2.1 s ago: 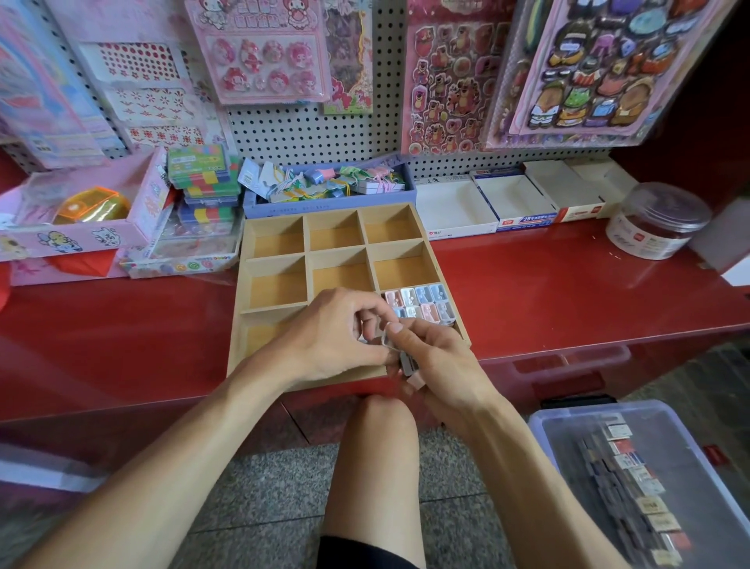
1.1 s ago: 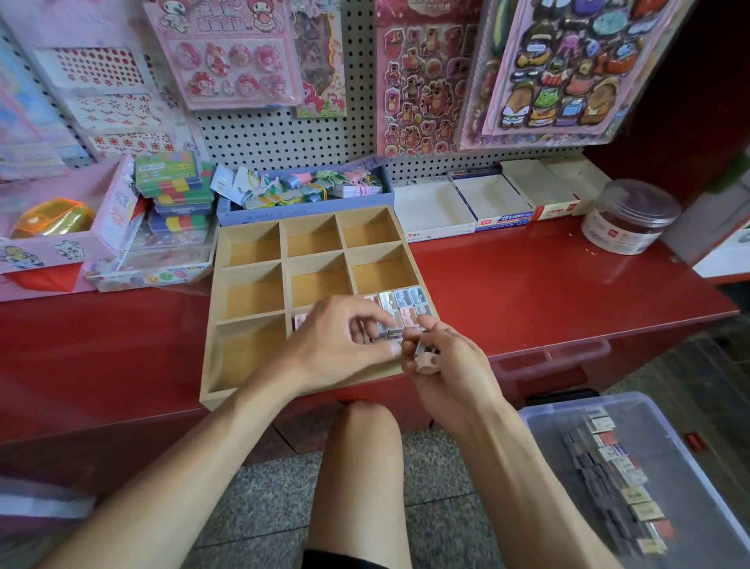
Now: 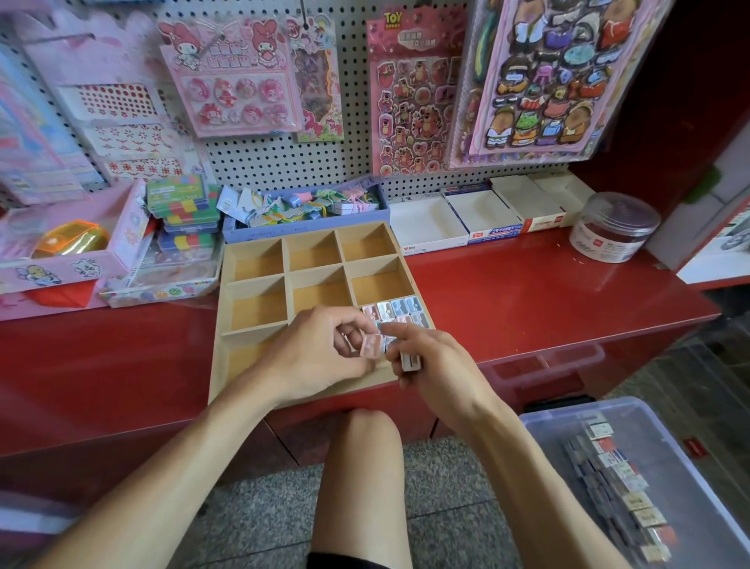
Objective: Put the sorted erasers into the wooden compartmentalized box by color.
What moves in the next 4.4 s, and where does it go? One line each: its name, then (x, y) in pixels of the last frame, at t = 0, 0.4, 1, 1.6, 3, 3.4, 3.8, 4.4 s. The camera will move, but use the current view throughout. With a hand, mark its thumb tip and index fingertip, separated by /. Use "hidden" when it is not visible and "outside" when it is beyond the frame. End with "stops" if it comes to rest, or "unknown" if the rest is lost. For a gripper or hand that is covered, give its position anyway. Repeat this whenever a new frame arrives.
small pink wrapped eraser: (371, 345) (329, 321) (332, 321) (332, 321) (332, 321) (332, 321) (332, 321) hidden
small blue wrapped eraser: (410, 360) (432, 352) (427, 354) (371, 338) (317, 323) (317, 326) (317, 326) hidden
left hand: (381, 364)/(378, 341) (329, 332)/(333, 316) (340, 324)/(335, 298) (377, 360)/(373, 332) (328, 326)/(326, 313) (401, 342)/(405, 334) (552, 430)/(560, 438) (601, 468)/(596, 467)
right hand: (390, 346)/(373, 334) (424, 345)/(410, 340) (421, 350)/(419, 346) (374, 323)/(372, 343) (489, 322)/(478, 321) (559, 351)/(547, 348) (731, 501)/(717, 492) outside

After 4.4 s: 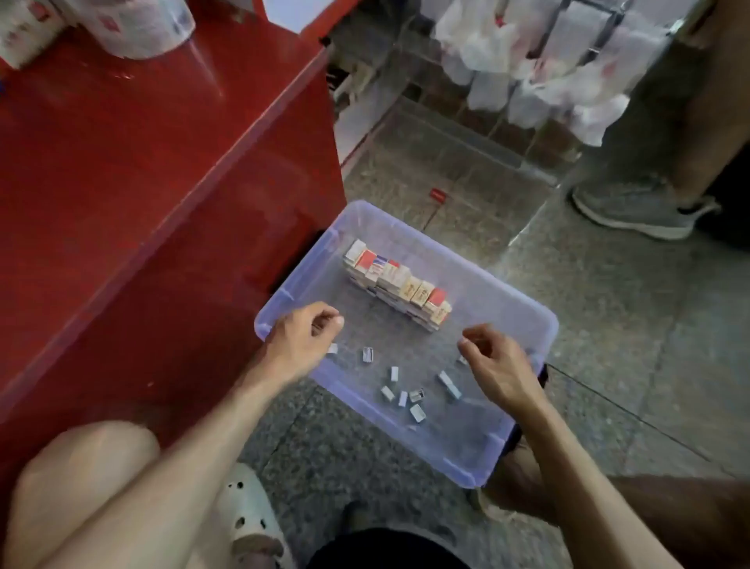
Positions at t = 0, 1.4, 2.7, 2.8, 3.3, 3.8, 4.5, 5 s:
small grey wrapped eraser: hidden hidden hidden hidden hidden hidden (342, 320) (161, 387)
small blue wrapped eraser: hidden hidden hidden hidden hidden hidden (350, 365) (203, 459)
left hand: (338, 320)/(339, 319) (333, 323)/(328, 325) (322, 331)/(318, 326) (322, 331)/(318, 326) (322, 330)/(317, 324) (324, 324)/(318, 325) (255, 336)/(263, 327) (149, 492)/(129, 447)
right hand: (462, 340)/(459, 338) (353, 362)/(374, 334) (331, 359)/(332, 360) (335, 362)/(336, 363) (348, 373)/(353, 371) (359, 365)/(366, 375) (341, 309)/(347, 329) (145, 361)/(149, 404)

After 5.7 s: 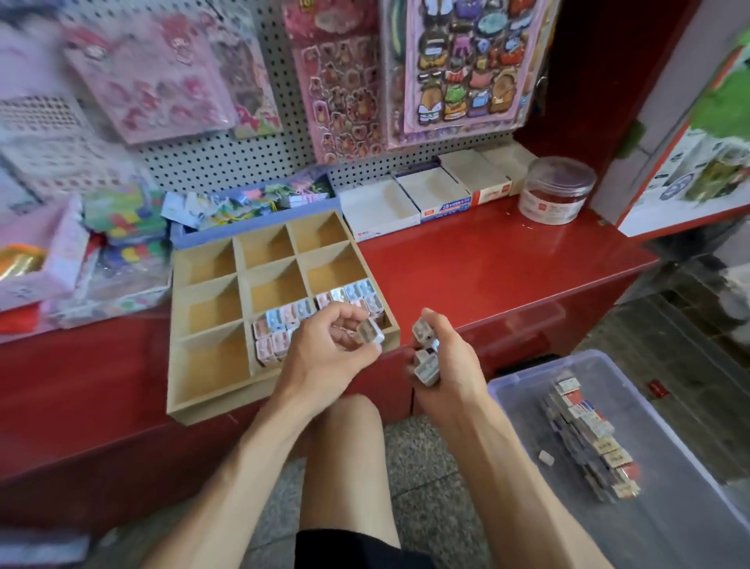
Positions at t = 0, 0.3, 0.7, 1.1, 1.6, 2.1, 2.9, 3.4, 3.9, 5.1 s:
small blue wrapped eraser: (370, 332) (292, 327) (253, 322) stops
small grey wrapped eraser: (423, 331) (390, 324) (376, 323) (360, 324) (330, 315) (304, 324) hidden hidden (303, 326) (303, 326)
small blue wrapped eraser: (428, 370) (401, 364) (388, 364) (377, 366) (384, 364) (400, 372) (380, 354) (350, 342) (279, 334) hidden
small white wrapped eraser: hidden hidden (381, 350) (368, 349) (376, 349) (394, 356) (374, 339) (379, 341) (376, 349) (327, 339)
small blue wrapped eraser: hidden hidden hidden hidden (381, 335) (398, 342) (380, 328) (386, 342) (391, 357) (365, 337)
left hand: (376, 346)/(370, 322) (302, 339)/(298, 315) (261, 336)/(262, 314) (284, 317)/(277, 292) (334, 327)/(335, 301) (311, 331)/(303, 306) (360, 362)/(365, 323) (357, 361)/(350, 333) (290, 345)/(278, 325) (323, 353)/(323, 337)
right hand: (416, 313)/(416, 329) (385, 306)/(375, 321) (372, 310)/(357, 322) (359, 308)/(345, 328) (367, 312)/(352, 320) (385, 325)/(371, 327) (369, 310)/(360, 313) (378, 327)/(367, 311) (373, 349)/(368, 328) (333, 325)/(341, 346)

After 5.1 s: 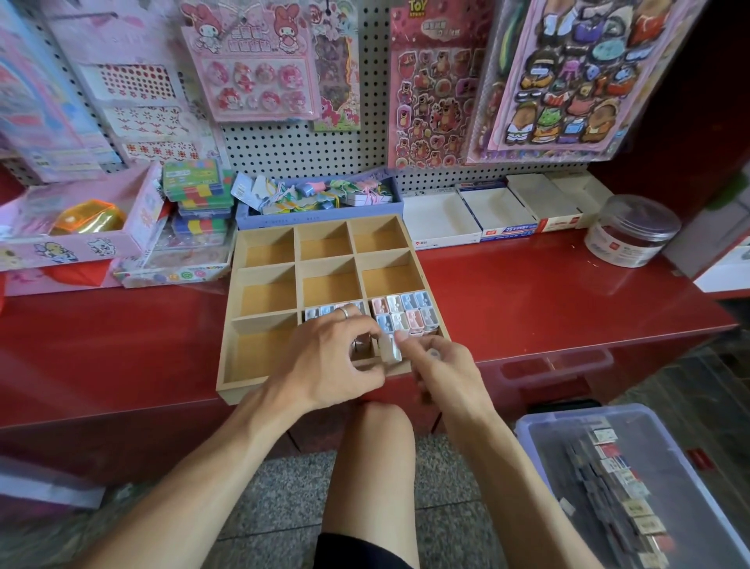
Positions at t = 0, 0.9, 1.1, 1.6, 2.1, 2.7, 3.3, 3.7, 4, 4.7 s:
small white wrapped eraser: (389, 348) (321, 332) (328, 332) hidden hidden (327, 333) (327, 333) (327, 333) (327, 333) hidden
small blue wrapped eraser: (432, 354) (424, 342) (421, 343) (380, 338) (364, 338) (309, 330) (311, 334) (315, 341) (319, 347) hidden
left hand: (384, 362)/(384, 345) (334, 344)/(326, 321) (338, 345)/(333, 319) (387, 364)/(389, 321) (376, 355)/(376, 322) (322, 340)/(318, 312) (326, 342)/(319, 314) (347, 328)/(348, 321) (476, 393)/(486, 398) (598, 473)/(594, 476)
right hand: (396, 334)/(400, 357) (422, 339)/(413, 341) (419, 346)/(418, 346) (381, 340)/(384, 345) (368, 335)/(358, 342) (490, 340)/(481, 336) (489, 344)/(477, 341) (517, 348)/(505, 344) (624, 408)/(609, 401) outside

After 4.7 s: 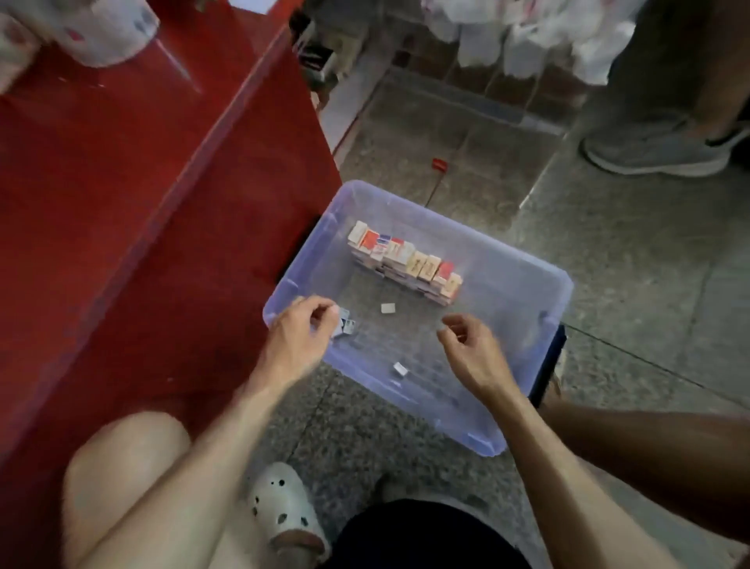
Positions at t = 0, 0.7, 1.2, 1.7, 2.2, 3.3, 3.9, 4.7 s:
small white wrapped eraser: hidden hidden hidden hidden hidden (353, 308) (340, 294) outside
handful of small wrapped erasers: (343, 323) (343, 323) (343, 323) (343, 323) (337, 319) (363, 315) (348, 317) outside
left hand: (331, 311)/(335, 313) (340, 313)/(332, 316) (338, 314)/(330, 311) (338, 314)/(330, 312) (338, 315)/(328, 315) (338, 317)/(330, 314) (285, 306)/(292, 301) outside
right hand: (440, 325)/(440, 319) (395, 329)/(397, 335) (371, 309)/(370, 283) (361, 305)/(362, 303) (342, 322)/(339, 307) (345, 317)/(348, 314) (327, 304)/(328, 300) outside

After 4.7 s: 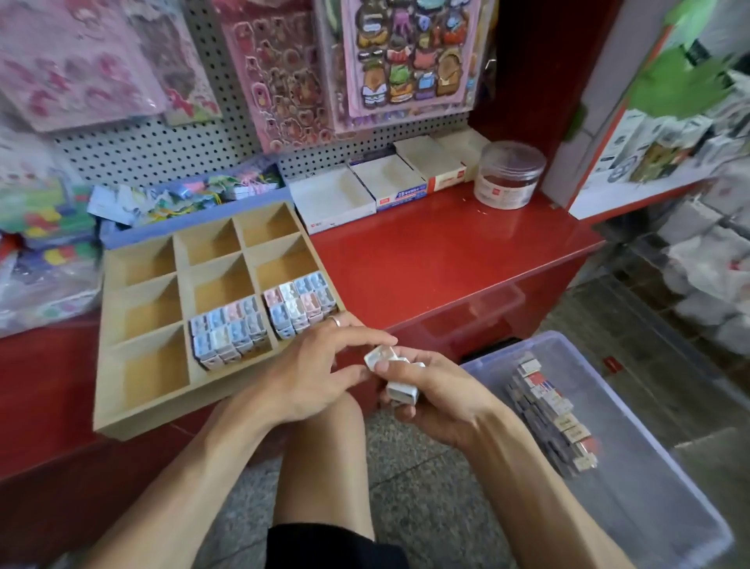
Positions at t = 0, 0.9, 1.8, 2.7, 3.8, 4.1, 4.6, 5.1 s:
small white wrapped eraser: (380, 358) (170, 352) hidden (147, 349) stops
small white wrapped eraser: hidden hidden (190, 343) (128, 352) hidden hidden (133, 355) (133, 355)
small blue wrapped eraser: hidden hidden hidden hidden (167, 337) (158, 337) (138, 339) (119, 363)
handful of small wrapped erasers: (403, 388) (234, 340) hidden (161, 339) (172, 348) (177, 352) (151, 347) (183, 364)
left hand: (373, 369)/(398, 338) (166, 358)/(171, 348) (194, 361)/(184, 340) (138, 372)/(133, 345) (187, 357)/(179, 324) (168, 345)/(167, 311) (144, 358)/(151, 327) (132, 371)/(120, 345)
right hand: (372, 369)/(368, 366) (229, 323)/(231, 316) (179, 321)/(175, 320) (152, 340)/(152, 340) (154, 322)/(163, 333) (166, 331)/(159, 339) (133, 337)/(140, 358) (176, 326)/(187, 342)

